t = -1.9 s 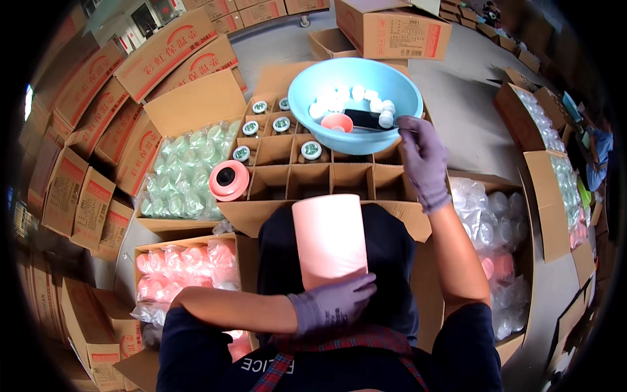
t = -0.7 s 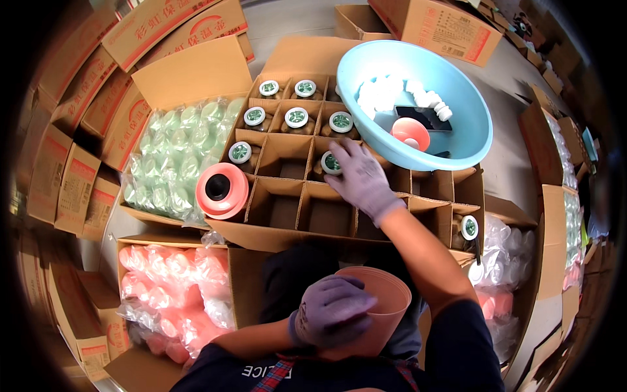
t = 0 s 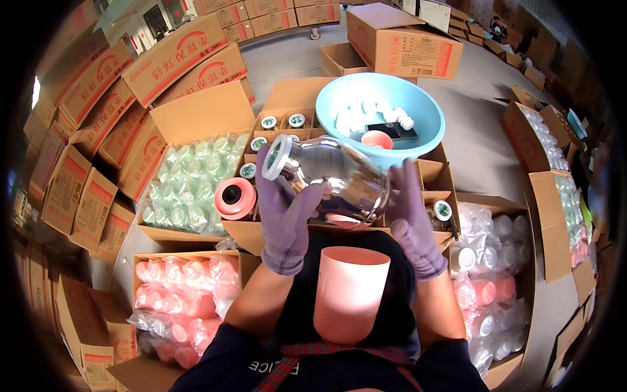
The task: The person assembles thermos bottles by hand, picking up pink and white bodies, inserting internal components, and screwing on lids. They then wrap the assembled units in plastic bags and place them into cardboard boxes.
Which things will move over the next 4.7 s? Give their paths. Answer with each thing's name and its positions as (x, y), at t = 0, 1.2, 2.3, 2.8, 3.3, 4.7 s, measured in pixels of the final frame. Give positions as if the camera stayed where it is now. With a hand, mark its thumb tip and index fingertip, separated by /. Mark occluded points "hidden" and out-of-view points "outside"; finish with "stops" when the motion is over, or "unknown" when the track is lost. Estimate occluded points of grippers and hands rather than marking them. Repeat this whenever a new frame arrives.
pink thermos body: (349, 292) (434, 348) (424, 325) (423, 331) (429, 326) (416, 288)
silver glass thermos liner: (331, 180) (427, 357) (420, 327) (419, 337) (411, 363) (382, 307)
left hand: (325, 193)/(280, 147) (420, 385)/(440, 327) (419, 350)/(412, 305) (414, 353)/(417, 313) (401, 385)/(421, 353) (376, 141)/(384, 144)
right hand: (406, 230)/(403, 156) (423, 318)/(433, 293) (418, 319)/(430, 294) (416, 312)/(429, 288) (416, 302)/(427, 277) (454, 295)/(436, 280)

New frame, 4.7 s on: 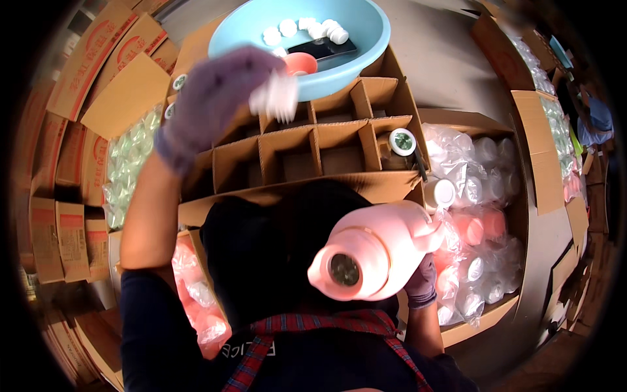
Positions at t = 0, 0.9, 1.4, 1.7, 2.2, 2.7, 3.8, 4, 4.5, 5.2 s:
pink thermos body: (380, 247) (362, 270) (280, 302) (271, 295) (275, 291) (283, 299) (300, 288) (299, 285) (296, 287) (287, 297)
silver glass thermos liner: (344, 269) hidden hidden hidden hidden (283, 270) hidden hidden hidden hidden
pink thermos base with black center: (154, 192) (154, 192) (170, 172) (216, 217) (211, 204) (251, 223) (290, 240) (291, 237) (291, 239) (285, 251)
white thermos stopper: (275, 95) (287, 278) hidden hidden hidden hidden hidden hidden hidden hidden
left hand: (264, 73)/(282, 73) (312, 310)/(289, 239) (172, 176)/(150, 169) (209, 233)/(192, 209) (188, 216)/(189, 180) (234, 255)/(232, 202) (262, 229)/(273, 208) (239, 208)/(245, 184) (245, 229)/(266, 207) (264, 246)/(287, 221)
right hand: (431, 250)/(409, 228) (430, 266)/(419, 245) (307, 295)/(304, 257) (251, 266)/(273, 241) (306, 278)/(298, 247) (307, 245)/(299, 225) (326, 285)/(299, 256) (310, 260)/(308, 210) (302, 324)/(294, 241) (287, 340)/(280, 239)

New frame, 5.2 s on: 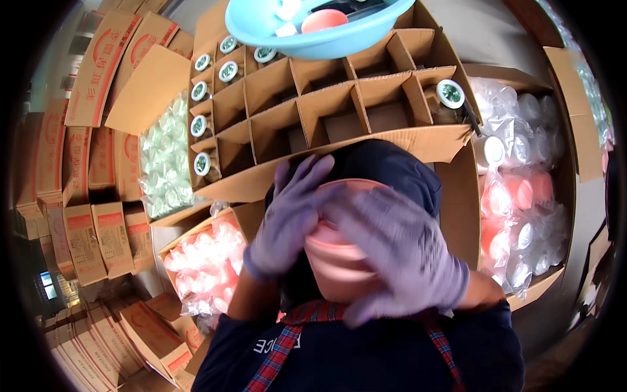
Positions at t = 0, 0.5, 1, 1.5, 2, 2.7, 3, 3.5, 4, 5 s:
pink thermos body: (343, 269) (346, 268) (355, 283) (343, 287) (359, 297) (365, 271) (328, 229) (358, 229) (363, 268) (354, 238)
pink thermos base with black center: (340, 216) (354, 300) (396, 288) (389, 296) (395, 322) (398, 272) (317, 185) hidden hidden hidden
white thermos stopper: hidden hidden hidden hidden hidden hidden hidden (395, 182) (390, 222) (342, 165)
pink cup lid: (324, 22) (324, 22) (324, 22) (324, 22) (324, 22) (324, 22) (324, 22) (324, 22) (324, 22) (245, 77)
thin metal tightening tool: (471, 118) (471, 118) (471, 118) (448, 238) (391, 340) (453, 274) (471, 103) (473, 124) stops
left hand: (314, 214)/(337, 184) (352, 216)/(370, 198) (331, 263)/(330, 256) (371, 237)/(382, 239) (383, 254)/(386, 249) (346, 284)/(331, 264) (282, 272)/(279, 238) (334, 271)/(316, 250) (340, 318)/(337, 301) (250, 157)/(191, 126)
right hand: (342, 319)/(333, 203) (390, 321)/(369, 316) (407, 284)/(407, 262) (486, 237)/(474, 213) (415, 348)/(404, 340) (482, 270)/(484, 257) (477, 103)/(485, 91) (465, 249)/(482, 168) (384, 256)/(366, 202) (277, 47)/(274, 38)

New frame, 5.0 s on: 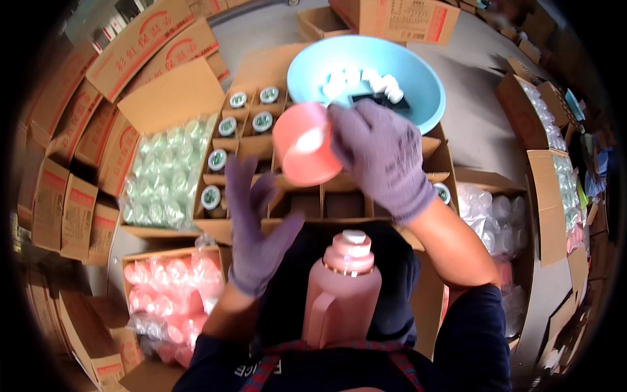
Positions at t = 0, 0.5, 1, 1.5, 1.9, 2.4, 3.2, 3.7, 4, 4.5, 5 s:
pink thermos body: (343, 299) (343, 299) (349, 312) (363, 331) (355, 304) (347, 296) (350, 288) (347, 302) (336, 319) (343, 339) (343, 339)
white thermos stopper: (354, 238) (354, 238) (368, 256) hidden hidden hidden hidden hidden hidden hidden hidden
pink cup lid: (308, 144) (387, 136) (416, 213) (373, 292) (390, 269) (372, 255) (357, 246) (354, 256) (342, 259) (353, 276) (353, 276)
white thermos stopper: (310, 142) (379, 116) (397, 124) stops
clear plastic bag: hidden hidden hidden hidden hidden hidden hidden hidden hidden (142, 305) (377, 200)
left hand: (292, 213)/(241, 162) (374, 155)/(329, 95) (322, 336)/(330, 298) (336, 348)/(351, 322) (386, 342)/(390, 310) (401, 331)/(404, 303) (403, 334)/(405, 320) (352, 360)/(360, 345) (245, 286)/(245, 270) (179, 294)/(183, 287) (321, 246)/(301, 183)
right hand: (342, 130)/(342, 121) (419, 120)/(394, 100) (438, 225)/(429, 187) (370, 310)/(367, 254) (394, 266)/(387, 236) (380, 257)/(368, 225) (352, 249)/(360, 223) (369, 244)/(366, 230) (366, 258)/(365, 238) (310, 319)/(333, 274) (450, 147)/(445, 125)

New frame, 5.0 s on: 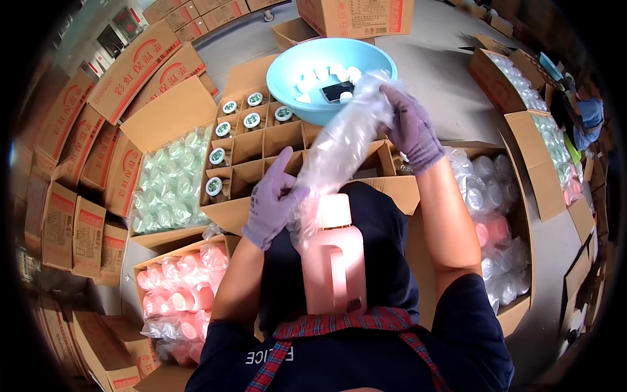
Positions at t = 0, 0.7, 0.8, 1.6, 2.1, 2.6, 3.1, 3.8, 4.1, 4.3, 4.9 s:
pink thermos body: (333, 269) (333, 269) (333, 269) (328, 266) (336, 284) (519, 235) (513, 234) (494, 228) (500, 225) stops
pink cup lid: (333, 211) (333, 211) (333, 211) (328, 213) (351, 209) (521, 208) (491, 232) hidden hidden hidden hidden
clear plastic bag: (340, 152) (314, 143) (315, 146) (319, 236) (330, 261) (518, 224) (511, 232) (492, 226) (498, 225) stops
white thermos body: (445, 204) (445, 204) (445, 204) (445, 204) (445, 204) (445, 204) (445, 204) (445, 204) (434, 207) (431, 209) (377, 212)
left hand: (304, 197)/(283, 154) (263, 169)/(253, 152) (268, 175)/(265, 161) (304, 300)/(307, 291) (281, 325)/(289, 312) (351, 263)/(365, 254) (389, 253)/(398, 249) (395, 253)/(403, 248) (396, 252)/(404, 246) (395, 246)/(405, 243) (329, 189)/(325, 170)
right hand: (387, 100)/(381, 87) (381, 146)/(379, 132) (366, 165)/(364, 148) (356, 305)/(345, 299) (321, 261)/(313, 249) (526, 221)/(530, 221) (501, 220)/(502, 219) (492, 211)/(494, 209) (440, 224)/(440, 218) (446, 214)/(448, 211) (412, 250)/(412, 231)

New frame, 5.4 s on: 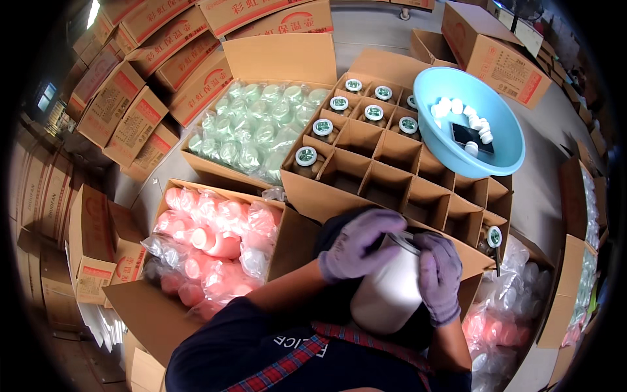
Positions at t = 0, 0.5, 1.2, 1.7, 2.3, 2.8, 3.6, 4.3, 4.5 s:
white thermos body: (389, 289) (408, 275) (405, 272) (405, 272) (405, 272) (405, 272) (405, 263) (401, 268) (404, 268)
white thermos base with black center: (402, 241) (414, 247) (418, 172) (410, 170) (402, 178) (346, 132) (338, 138) stops
light blue plastic basin: (468, 122) (468, 122) (468, 122) (468, 122) (468, 122) (468, 122) (457, 153) (470, 150) (473, 152)
left hand: (394, 249)/(401, 221) (381, 207)/(404, 192) (418, 184)/(414, 155) (417, 188)/(410, 153) (400, 179)/(393, 147) (332, 123)/(327, 111) (397, 258)/(400, 245) (380, 242)/(392, 239) (387, 242)/(395, 240)
right hand: (421, 259)/(422, 238) (454, 253)/(449, 237) (435, 188)/(443, 163) (419, 190)/(436, 152) (408, 201)/(424, 157) (481, 129)/(482, 140) (477, 190)/(477, 191) (468, 186)/(468, 184) (468, 184)/(470, 184)

